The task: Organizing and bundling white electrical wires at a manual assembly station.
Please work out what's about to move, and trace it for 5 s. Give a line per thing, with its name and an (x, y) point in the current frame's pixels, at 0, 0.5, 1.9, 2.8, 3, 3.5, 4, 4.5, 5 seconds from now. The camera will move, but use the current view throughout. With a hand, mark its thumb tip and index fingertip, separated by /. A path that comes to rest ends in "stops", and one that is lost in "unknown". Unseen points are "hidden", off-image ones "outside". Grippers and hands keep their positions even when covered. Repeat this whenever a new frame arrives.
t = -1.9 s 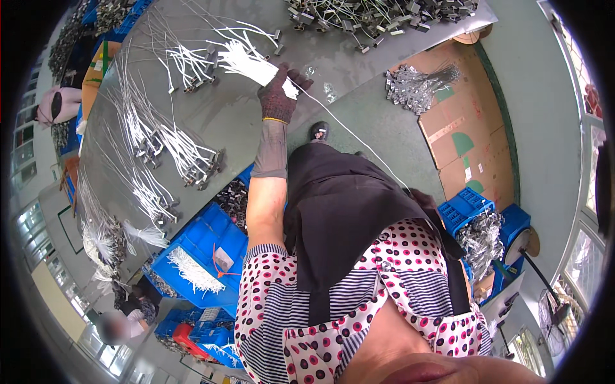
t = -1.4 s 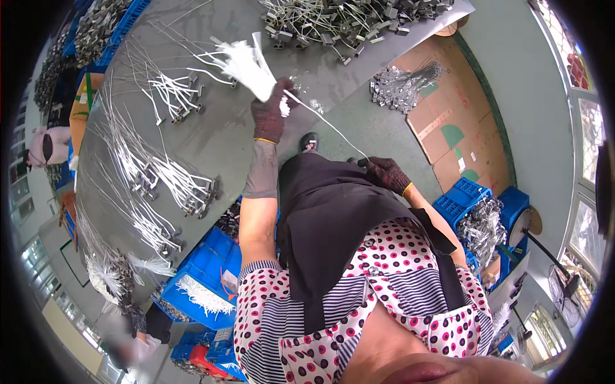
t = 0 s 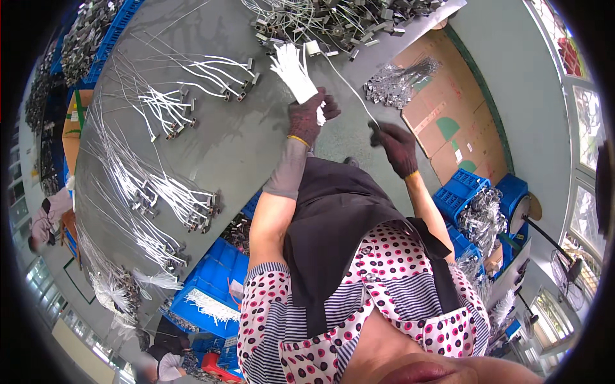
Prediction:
bundle of white sleeves: (299, 80) (292, 79) (221, 101) (228, 70) (271, 66) (310, 73) (278, 84) (293, 94) (248, 86)
wire with metal end piece: (344, 80) (368, 147) (320, 133) (220, 61) hidden hidden hidden hidden hidden
wire with metal end piece: hidden hidden hidden (300, 34) (310, 44) (373, 145) (363, 148) (291, 72) (259, 83)
left hand: (322, 92)/(324, 91) (321, 86)/(324, 84) (247, 96)/(252, 94) (249, 85)/(244, 92) (294, 87)/(294, 86) (339, 88)/(338, 85) (307, 87)/(309, 83) (321, 102)/(325, 97) (275, 86)/(280, 83)
right hand: (379, 132)/(374, 128) (413, 217)/(410, 219) (390, 172)/(392, 174) (311, 63)/(318, 54) (333, 82)/(334, 74) (407, 216)/(402, 215) (413, 215)/(408, 212) (347, 144)/(343, 139) (336, 138)/(328, 151)

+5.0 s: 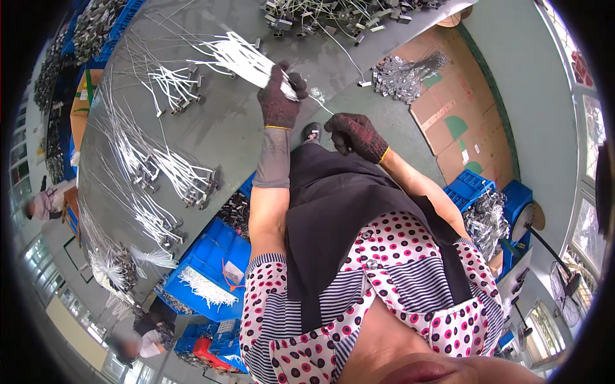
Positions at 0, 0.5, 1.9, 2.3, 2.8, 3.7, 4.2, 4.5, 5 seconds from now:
bundle of white sleeves: (254, 65) (242, 47) (179, 53) (152, 68) (205, 48) (163, 44) (190, 45) (294, 47) (299, 53)
wire with metal end piece: (264, 62) (225, 46) (267, 87) (238, 50) (250, 69) (240, 63) (258, 58) stops
wire with metal end piece: (332, 37) (332, 37) (332, 37) (332, 37) (332, 37) (332, 37) (334, 34) (345, 51) (371, 131)
left hand: (279, 66)/(284, 64) (271, 60)/(271, 53) (217, 56)/(216, 52) (183, 63)/(180, 63) (226, 49)/(232, 52) (189, 59)/(187, 50) (221, 57)/(219, 48) (321, 67)/(322, 57) (329, 61)/(330, 58)
right hand: (337, 119)/(330, 132) (289, 52)/(285, 70) (346, 137)/(345, 136) (291, 86)/(293, 86) (306, 116)/(306, 118) (294, 100)/(293, 104) (357, 74)/(362, 67) (381, 103)/(377, 97) (408, 214)/(406, 208)

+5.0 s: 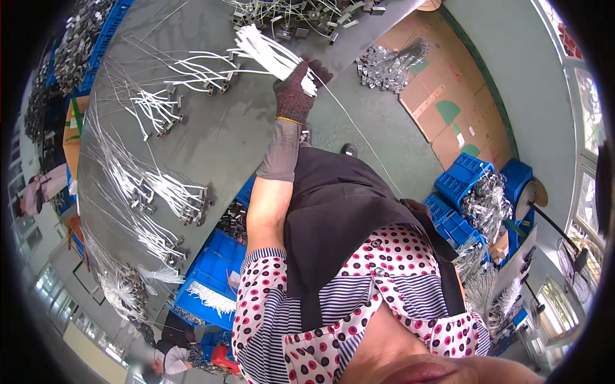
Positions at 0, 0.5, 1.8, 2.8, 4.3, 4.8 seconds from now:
bundle of white sleeves: (274, 60) (247, 75) (228, 69) (287, 57) (147, 170) (141, 163)
wire with metal end piece: (357, 130) (350, 130) (199, 65) (220, 77) (137, 89) hidden
left hand: (305, 63)/(307, 60) (278, 75)/(280, 68) (257, 75)/(255, 71) (281, 81)/(273, 77) (161, 157)/(166, 156) (151, 150)/(156, 151)
right hand: (405, 208)/(402, 202) (408, 183)/(405, 184) (265, 52)/(257, 68) (289, 103)/(289, 92) (150, 96)/(150, 86) (148, 124)/(155, 115)

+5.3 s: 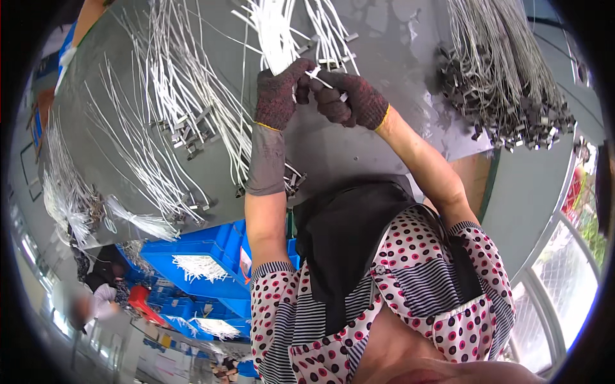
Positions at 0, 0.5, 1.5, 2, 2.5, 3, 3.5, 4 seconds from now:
bundle of white sleeves: (277, 40) (338, 46) (340, 143) (366, 146) (444, 140) (433, 118) (412, 117) (387, 88)
single white sleeve: (324, 83) (367, 102) hidden hidden hidden hidden hidden hidden
wire with metal end piece: hidden hidden hidden (483, 104) (441, 185) (438, 196) (434, 193) (425, 171)
left hand: (305, 72)/(313, 64) (360, 75)/(353, 80) (344, 182)/(352, 176) (378, 176)/(379, 172) (447, 162)/(446, 160) (448, 129)/(447, 124) (432, 129)/(426, 122) (406, 91)/(407, 84)
right hand: (326, 74)/(314, 87) (392, 114)/(370, 116) (476, 106)/(475, 107) (474, 121)/(476, 115) (417, 221)/(410, 222) (411, 244)/(408, 246) (419, 239)/(417, 241) (419, 233)/(416, 235)

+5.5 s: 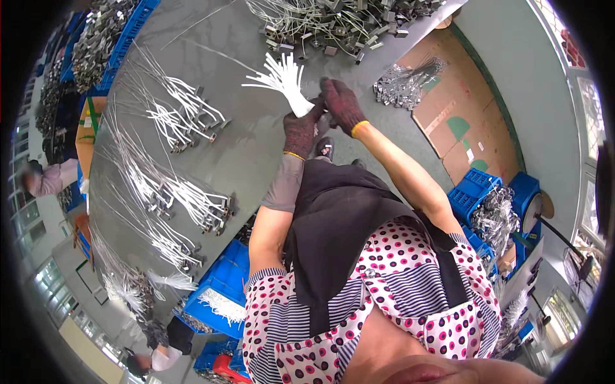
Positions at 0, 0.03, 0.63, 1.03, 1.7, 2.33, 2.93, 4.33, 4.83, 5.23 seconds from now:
bundle of white sleeves: (289, 86) (288, 83) (273, 83) (241, 87) (346, 82) (297, 89) (288, 91) (265, 83) (330, 80) (345, 78)
wire with metal end piece: (252, 69) (250, 67) (233, 46) (246, 59) stops
wire with metal end piece: hidden hidden hidden (326, 43) (399, 150) (379, 143) (352, 124) (235, 50) (241, 52) (241, 52)
wire with metal end piece: hidden hidden hidden hidden hidden hidden hidden hidden (366, 73) (402, 142)
left hand: (326, 107)/(328, 107) (321, 104)/(323, 104) (279, 102)/(279, 109) (264, 100)/(266, 104) (369, 98)/(371, 97) (321, 88)/(324, 81) (317, 97)/(319, 94) (271, 103)/(265, 108) (350, 98)/(348, 98) (368, 91)/(369, 89)
right hand: (329, 87)/(333, 88) (320, 81)/(325, 84) (302, 49)/(311, 46) (324, 76)/(323, 69) (419, 215)/(415, 219) (423, 211)/(421, 210) (405, 176)/(405, 175) (353, 66)/(361, 53) (391, 134)/(388, 127) (420, 217)/(416, 214)

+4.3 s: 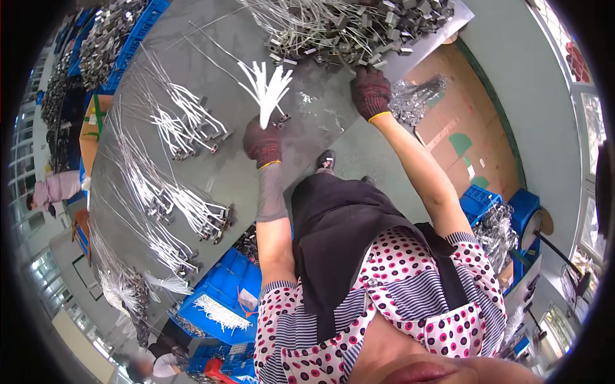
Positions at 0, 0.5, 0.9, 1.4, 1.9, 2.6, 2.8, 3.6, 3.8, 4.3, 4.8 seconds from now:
bundle of white sleeves: (266, 97) (330, 97) (345, 95) (288, 96) (275, 103) (278, 99) (286, 92) (281, 91) (272, 95) (263, 110) (322, 100)
wire with metal end piece: hidden (366, 91) (400, 161) (372, 152) (363, 147) (244, 91) (237, 82) (230, 98) (228, 101) (228, 95) (228, 95)
wire with metal end piece: hidden hidden hidden hidden hidden hidden hidden hidden hidden (338, 37) (364, 52)
left hand: (271, 118)/(266, 122) (349, 115)/(347, 114) (368, 108)/(369, 107) (316, 98)/(317, 93) (305, 106)/(307, 102) (317, 120)/(314, 106) (322, 125)/(315, 103) (286, 114)/(286, 118) (286, 115)/(287, 117) (290, 122)/(289, 117) (346, 117)/(347, 114)
right hand: (354, 83)/(362, 69) (389, 152)/(386, 144) (417, 233)/(412, 231) (422, 225)/(418, 226) (411, 201)/(409, 198) (323, 98)/(326, 101) (327, 100)/(326, 107) (393, 55)/(403, 55) (378, 56)/(386, 58) (358, 73)/(356, 74) (388, 94)/(385, 90)

